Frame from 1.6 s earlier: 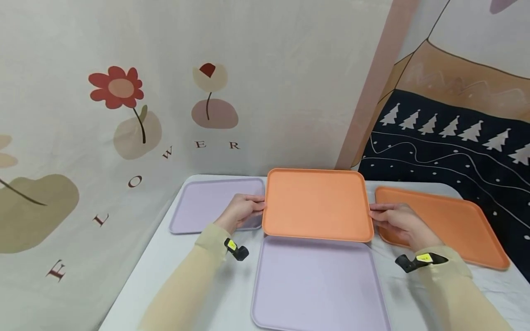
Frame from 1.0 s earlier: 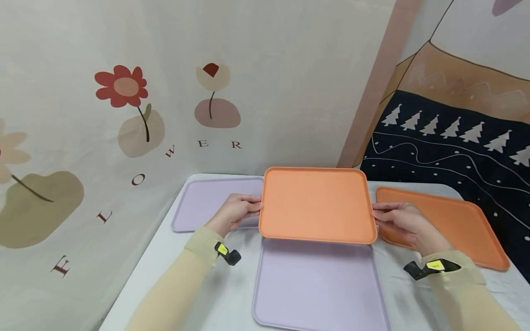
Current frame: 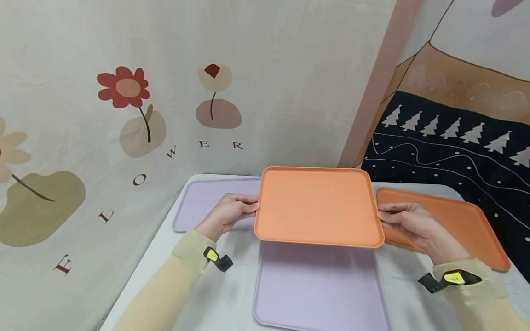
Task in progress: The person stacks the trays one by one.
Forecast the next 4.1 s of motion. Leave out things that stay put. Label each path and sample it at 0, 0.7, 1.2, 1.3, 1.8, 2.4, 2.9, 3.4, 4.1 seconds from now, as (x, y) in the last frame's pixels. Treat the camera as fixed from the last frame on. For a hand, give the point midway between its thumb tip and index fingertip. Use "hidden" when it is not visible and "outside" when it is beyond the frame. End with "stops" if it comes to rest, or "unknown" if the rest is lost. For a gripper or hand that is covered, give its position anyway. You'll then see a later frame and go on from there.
orange plastic tray: (318, 206) (321, 209) (321, 214) (321, 216) (322, 225) (322, 237) (323, 245) (320, 256) (319, 265)
left hand: (252, 203) (251, 206) (250, 212) (249, 214) (248, 222) (248, 232) (249, 240) (249, 251) (249, 259)
right hand: (370, 213) (378, 218) (380, 223) (380, 224) (384, 233) (383, 245) (384, 255) (379, 268) (375, 278)

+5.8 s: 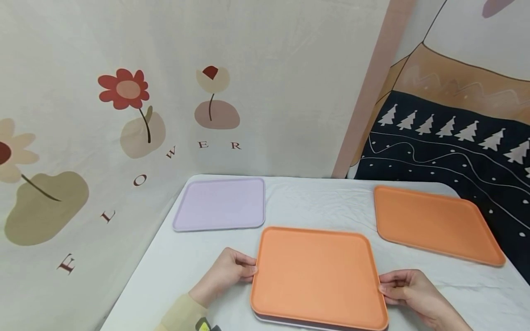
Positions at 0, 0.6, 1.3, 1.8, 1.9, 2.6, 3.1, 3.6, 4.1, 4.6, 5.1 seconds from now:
left hand: (250, 270) (252, 270) (252, 273) (252, 275) (252, 275) (251, 275) (252, 275) (248, 269) (239, 257) (229, 237) (208, 219)
right hand: (372, 290) (373, 288) (374, 291) (375, 293) (375, 293) (374, 294) (375, 292) (374, 285) (376, 272) (370, 258) (351, 238)

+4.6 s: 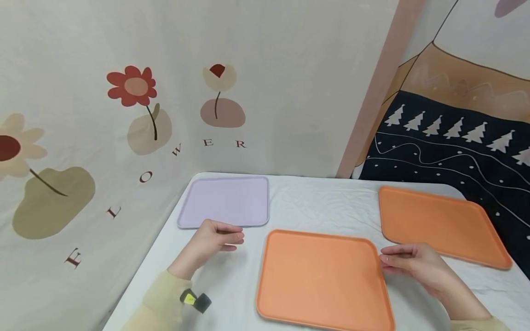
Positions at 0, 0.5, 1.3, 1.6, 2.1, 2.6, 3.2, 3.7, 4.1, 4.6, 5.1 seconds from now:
left hand: (234, 235) (213, 216) (190, 207) (180, 206) (171, 204) (170, 200) (172, 200) (174, 201) stops
right hand: (375, 259) (356, 238) (326, 217) (317, 214) (304, 209) (289, 204) (277, 201) (268, 201) (264, 202) stops

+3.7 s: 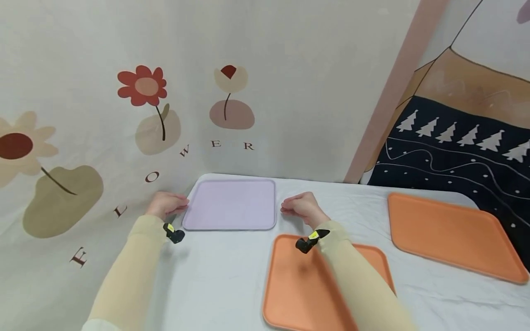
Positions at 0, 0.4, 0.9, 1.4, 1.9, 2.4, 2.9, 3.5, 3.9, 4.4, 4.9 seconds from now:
lavender plastic tray: (231, 204) (231, 204) (232, 204) (232, 203) (232, 204) (231, 204) (229, 203) (229, 201) (231, 198) (240, 196) (254, 196)
left hand: (179, 202) (180, 203) (181, 205) (181, 203) (182, 204) (181, 205) (178, 204) (176, 203) (175, 201) (181, 197) (194, 196)
right hand: (275, 204) (271, 206) (271, 207) (270, 207) (269, 208) (270, 208) (268, 208) (269, 204) (271, 199) (282, 197) (299, 198)

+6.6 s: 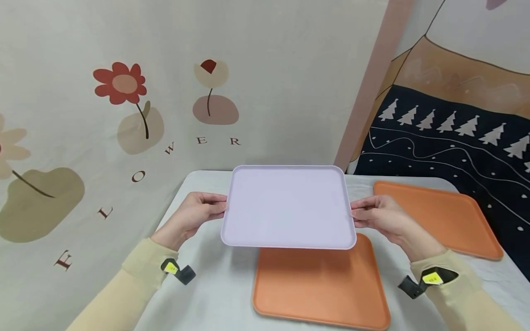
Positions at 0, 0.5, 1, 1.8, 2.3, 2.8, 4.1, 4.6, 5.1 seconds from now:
lavender plastic tray: (288, 206) (294, 209) (296, 211) (303, 216) (307, 222) (311, 229) (317, 243) (317, 249) (317, 253)
left hand: (220, 204) (224, 206) (227, 208) (232, 212) (236, 217) (240, 223) (246, 235) (245, 241) (247, 245)
right hand: (342, 212) (349, 216) (352, 218) (359, 224) (364, 231) (368, 240) (374, 253) (374, 258) (375, 262)

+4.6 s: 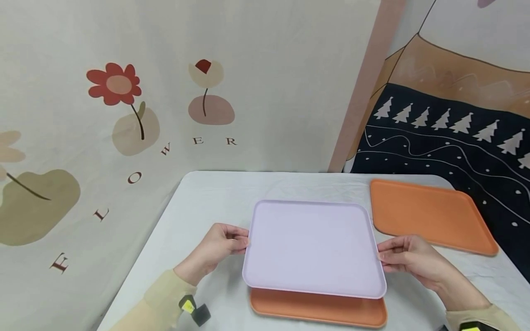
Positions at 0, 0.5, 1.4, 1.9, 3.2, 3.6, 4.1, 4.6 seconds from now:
lavender plastic tray: (313, 247) (314, 252) (317, 256) (318, 261) (317, 269) stops
left hand: (242, 241) (244, 244) (246, 249) (247, 254) (246, 262) stops
right hand: (370, 256) (372, 259) (374, 265) (376, 269) (374, 279) stops

